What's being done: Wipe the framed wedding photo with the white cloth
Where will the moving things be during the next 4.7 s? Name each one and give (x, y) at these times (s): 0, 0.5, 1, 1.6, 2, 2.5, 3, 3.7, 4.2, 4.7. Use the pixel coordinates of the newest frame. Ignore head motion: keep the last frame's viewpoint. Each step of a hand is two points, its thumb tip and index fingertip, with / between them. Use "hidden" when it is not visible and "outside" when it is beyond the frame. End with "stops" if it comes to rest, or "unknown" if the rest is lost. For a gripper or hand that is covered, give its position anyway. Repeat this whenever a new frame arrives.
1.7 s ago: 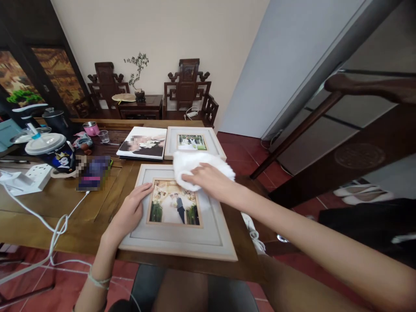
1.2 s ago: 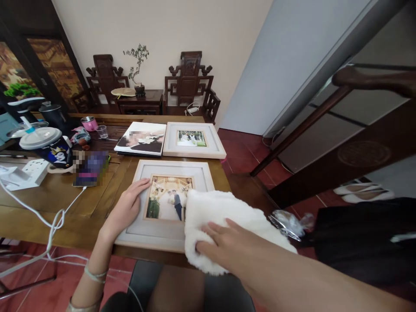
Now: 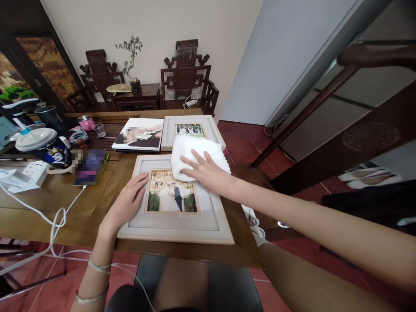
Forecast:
white fluffy cloth: (198, 159) (193, 226) (193, 163) (181, 181) (179, 197) (171, 168) (179, 215) (213, 212) (225, 174) (251, 221)
left hand: (146, 188)/(153, 177) (147, 187)/(153, 177) (146, 187)/(152, 177) (144, 187)/(151, 175) (144, 187)/(150, 176) (141, 186)/(144, 169) (145, 186)/(149, 174) (150, 187)/(154, 175) stops
right hand: (203, 174)/(180, 171) (185, 265)/(159, 248) (199, 185)/(174, 178) (188, 205)/(163, 199) (185, 230)/(154, 216) (162, 190)/(149, 184) (185, 256)/(161, 243) (217, 255)/(190, 243) (226, 187)/(212, 194) (221, 243)/(213, 252)

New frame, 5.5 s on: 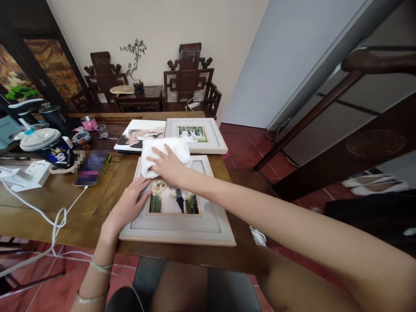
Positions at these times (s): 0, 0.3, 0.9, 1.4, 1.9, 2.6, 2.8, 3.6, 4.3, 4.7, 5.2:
white fluffy cloth: (165, 157) (195, 157) (240, 216) (220, 167) (231, 202) (234, 217) (212, 214) hidden (225, 171) (201, 169) (210, 184)
right hand: (160, 172)/(153, 172) (193, 167)/(183, 171) (237, 242)/(222, 248) (223, 184)/(203, 185) (229, 214)/(212, 220) (233, 259)/(217, 255) (213, 261)/(199, 254) unknown

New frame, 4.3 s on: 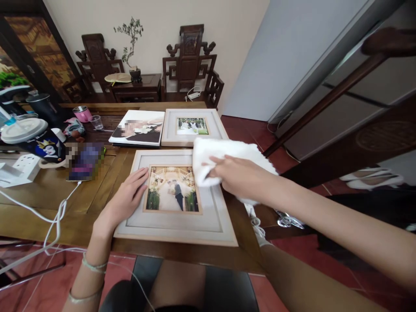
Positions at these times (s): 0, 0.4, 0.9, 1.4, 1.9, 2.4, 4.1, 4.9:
white fluffy cloth: (229, 166) (202, 163) (212, 180) (220, 207) (196, 156) (201, 216) (178, 204) (168, 210)
left hand: (148, 184)/(152, 172) (147, 184)/(152, 172) (146, 185)/(152, 172) (145, 185)/(151, 172) (147, 185)/(153, 173) (146, 185)/(152, 172) (143, 185)/(149, 171) (140, 183)/(142, 165)
right hand: (232, 177)/(215, 184) (198, 187)/(184, 183) (209, 202)/(189, 200) (203, 237)/(192, 226) (193, 178)/(178, 171) (199, 257)/(172, 238) (181, 214)/(154, 216) (172, 247)/(151, 240)

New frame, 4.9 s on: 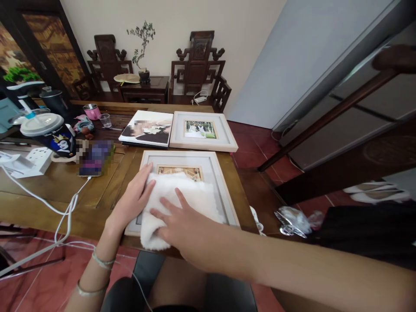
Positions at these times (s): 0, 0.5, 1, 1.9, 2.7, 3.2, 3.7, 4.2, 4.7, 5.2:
white fluffy cloth: (179, 208) (183, 213) (227, 216) (239, 164) (186, 143) (217, 154) (251, 207) (221, 162) (229, 200) (236, 213)
left hand: (152, 181)/(154, 164) (147, 182)/(156, 169) (149, 180)/(157, 169) (157, 182)/(160, 172) (160, 184)/(162, 170) (159, 185)/(160, 172) stops
right hand: (184, 244)/(162, 236) (186, 244)/(167, 244) (224, 246)/(211, 253) (239, 182)/(220, 188) (181, 164)/(171, 163) (216, 165)/(204, 172) (266, 200)/(243, 213) (221, 179)/(203, 175) (231, 222)/(202, 212) (236, 254)/(207, 233)

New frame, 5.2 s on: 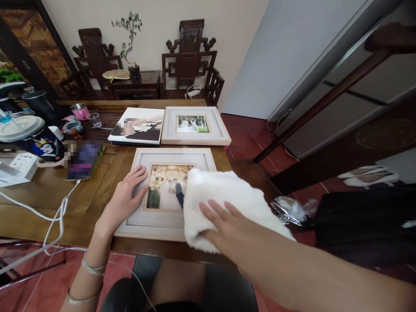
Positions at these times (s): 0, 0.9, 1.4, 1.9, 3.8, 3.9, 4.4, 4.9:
white fluffy cloth: (229, 211) (165, 160) (161, 214) (189, 218) (241, 175) (236, 165) (219, 165) (213, 192)
left hand: (150, 185)/(152, 175) (136, 180)/(137, 159) (135, 179)/(141, 165) (144, 182)/(149, 174) (151, 184)/(154, 172) stops
right hand: (229, 254)/(200, 232) (151, 185)/(141, 174) (147, 263)/(138, 245) (166, 260)/(164, 261) (246, 188)/(231, 200) (241, 176)/(223, 186) (213, 184)/(202, 186) (213, 221)/(188, 208)

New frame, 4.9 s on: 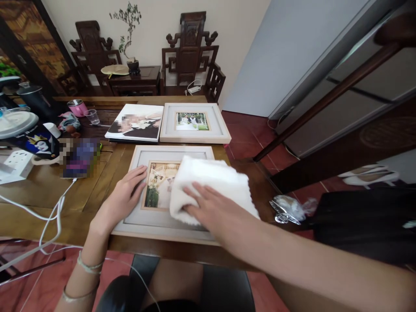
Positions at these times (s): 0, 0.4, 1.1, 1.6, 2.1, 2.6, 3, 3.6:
white fluffy cloth: (211, 192) (202, 159) (197, 157) (198, 214) (183, 171) (189, 176) (182, 169) (174, 158)
left hand: (147, 183)/(152, 174) (146, 182)/(151, 170) (145, 184)/(150, 173) (143, 184)/(148, 173) (143, 184)/(150, 173) (143, 185)/(149, 173) (143, 184)/(149, 171) (140, 181)/(142, 160)
right hand: (210, 221)/(185, 208) (202, 181)/(185, 177) (198, 181)/(175, 173) (207, 266)/(165, 239) (180, 195)/(158, 188) (196, 187)/(166, 186) (180, 194)/(158, 186) (166, 177)/(150, 169)

